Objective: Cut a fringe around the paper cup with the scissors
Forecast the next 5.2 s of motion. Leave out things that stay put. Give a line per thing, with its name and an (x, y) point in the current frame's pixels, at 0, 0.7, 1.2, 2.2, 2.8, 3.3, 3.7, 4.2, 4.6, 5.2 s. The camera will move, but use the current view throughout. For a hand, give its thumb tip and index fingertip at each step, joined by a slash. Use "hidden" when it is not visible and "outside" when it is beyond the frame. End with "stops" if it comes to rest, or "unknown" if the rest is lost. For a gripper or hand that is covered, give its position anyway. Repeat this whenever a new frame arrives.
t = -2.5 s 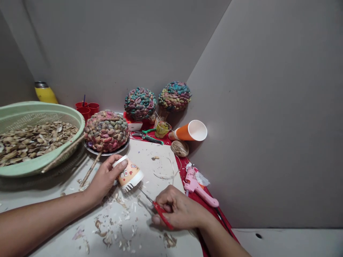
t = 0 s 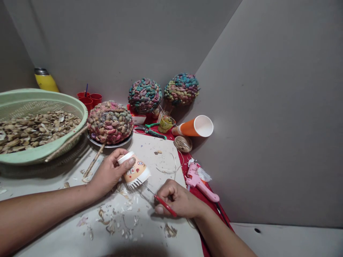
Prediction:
patterned paper cup: (135, 171) (137, 167) (138, 168) (137, 166) (137, 166) stops
red-handled scissors: (157, 198) (159, 196) (159, 196) (162, 197) (163, 196) (164, 197) stops
left hand: (136, 159)/(131, 158) (138, 164)/(134, 153) (139, 165)/(134, 153) (137, 163)/(132, 152) (136, 162)/(131, 150) (139, 166)/(132, 150) (139, 168)/(131, 147) stops
right hand: (154, 214)/(175, 209) (155, 213)/(176, 209) (155, 213)/(178, 207) (160, 217)/(181, 208) (161, 217)/(180, 207) (162, 212)/(178, 213) (165, 215)/(176, 215) (167, 212)/(178, 215) (169, 211)/(176, 216) (173, 208)/(179, 213)

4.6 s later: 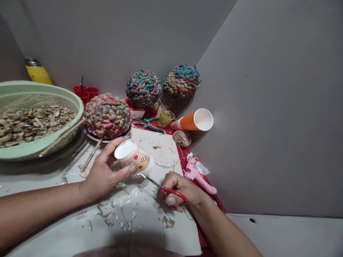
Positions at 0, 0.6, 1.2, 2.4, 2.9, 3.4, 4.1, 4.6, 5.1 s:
patterned paper cup: (133, 158) (134, 158) (133, 163) (126, 162) (126, 164) (127, 165) (128, 165) (128, 164) (126, 162)
red-handled scissors: (163, 189) (164, 189) (163, 189) (151, 186) (150, 187) (148, 189) (147, 188) (146, 187) (156, 182)
left hand: (136, 166)/(128, 140) (135, 165)/(128, 140) (138, 165)/(132, 148) (134, 155)/(133, 152) (135, 156)/(135, 152) (136, 157)/(135, 154) (135, 157)/(135, 154) (135, 157)/(134, 152) (134, 154)/(132, 149)
right hand: (166, 204)/(174, 209) (170, 201)/(177, 205) (170, 203)/(179, 205) (156, 191)/(161, 192) (155, 192)/(161, 192) (152, 192)/(159, 195) (150, 191)/(157, 194) (148, 192)/(156, 194) (152, 188)/(169, 195)

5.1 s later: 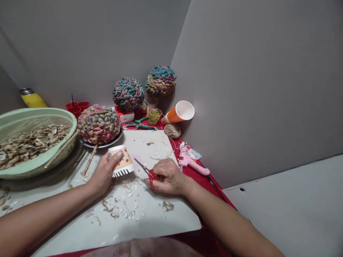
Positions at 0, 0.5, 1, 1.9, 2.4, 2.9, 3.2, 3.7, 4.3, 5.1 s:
patterned paper cup: (121, 161) (121, 153) (122, 152) (123, 155) (125, 153) (126, 155) (127, 156) (127, 155) (128, 157) (129, 158)
left hand: (125, 152)/(125, 150) (122, 145)/(122, 144) (119, 145)/(120, 145) (119, 149)/(122, 145) (122, 147)/(122, 144) (124, 150)/(123, 146) (124, 151)/(123, 147) (124, 150)/(123, 147) (126, 152)/(125, 149) (126, 153)/(125, 148)
right hand: (147, 178)/(162, 183) (145, 190)/(161, 183) (148, 190)/(163, 182) (149, 193)/(164, 183) (150, 187)/(165, 179) (146, 189)/(165, 180) (147, 190)/(166, 183) (149, 188)/(168, 181) (150, 191)/(169, 183) (149, 193)/(168, 183)

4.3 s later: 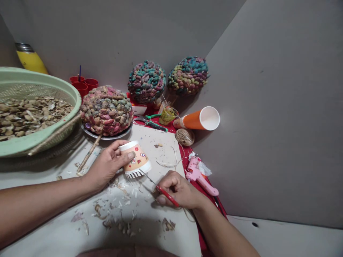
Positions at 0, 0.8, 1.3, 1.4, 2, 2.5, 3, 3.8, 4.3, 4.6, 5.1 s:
patterned paper cup: (135, 159) (136, 160) (135, 157) (135, 157) (135, 159) (135, 159) (135, 158) (134, 155) (134, 156) (134, 156) (128, 156)
left hand: (136, 153)/(131, 146) (135, 155)/(132, 146) (133, 151)/(131, 144) (134, 152)/(131, 144) (135, 153)/(131, 144) (135, 152)/(130, 144) (134, 152)/(131, 144) (136, 157)/(131, 140) (137, 162)/(131, 141) (138, 160)/(132, 141) (133, 148)/(132, 145)
right hand: (155, 206)/(177, 199) (154, 209)/(176, 199) (160, 208)/(178, 201) (159, 206)/(178, 201) (157, 206)/(178, 198) (157, 208)/(177, 199) (157, 208)/(178, 198) (160, 204)/(175, 204) (165, 205)/(172, 209) (165, 205)/(173, 208) (158, 194)/(173, 201)

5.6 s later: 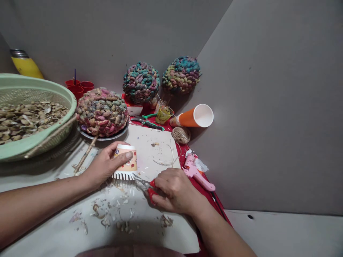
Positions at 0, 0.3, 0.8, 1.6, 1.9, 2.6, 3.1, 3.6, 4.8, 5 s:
patterned paper cup: (125, 161) (125, 163) (124, 161) (127, 160) (127, 158) (130, 155) (131, 156) (132, 158) stops
red-handled scissors: (150, 186) (148, 187) (146, 186) (163, 164) (164, 161) (170, 184) (164, 185) stops
left hand: (135, 153)/(131, 149) (134, 155)/(130, 149) (133, 152)/(131, 150) (131, 150)/(126, 137) (130, 149)/(127, 140) (125, 147)/(127, 143) (127, 149)/(127, 138) (127, 152)/(129, 139) (129, 153)/(129, 138) (130, 154)/(130, 139)
right hand: (152, 190)/(160, 194) (150, 190)/(158, 194) (149, 188)/(158, 196) (151, 173)/(167, 176) (153, 167)/(162, 172) (166, 206)/(181, 193) (161, 203)/(177, 195) (159, 200)/(178, 194) (158, 203)/(179, 191) (159, 202)/(178, 194)

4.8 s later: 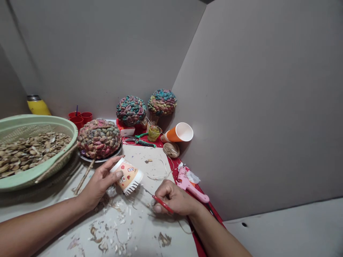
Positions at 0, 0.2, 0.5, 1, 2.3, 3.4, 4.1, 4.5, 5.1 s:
left hand: (123, 171)/(124, 158) (124, 172)/(125, 159) (126, 173)/(126, 160) (128, 174)/(124, 163) (124, 170)/(122, 161) (129, 181)/(113, 152) (128, 182)/(113, 151) (128, 184)/(113, 152) (128, 185)/(113, 152)
right hand: (152, 217)/(172, 205) (153, 216)/(171, 207) (153, 218)/(171, 208) (152, 218)/(170, 208) (154, 217)/(171, 208) (150, 216)/(163, 217) stops

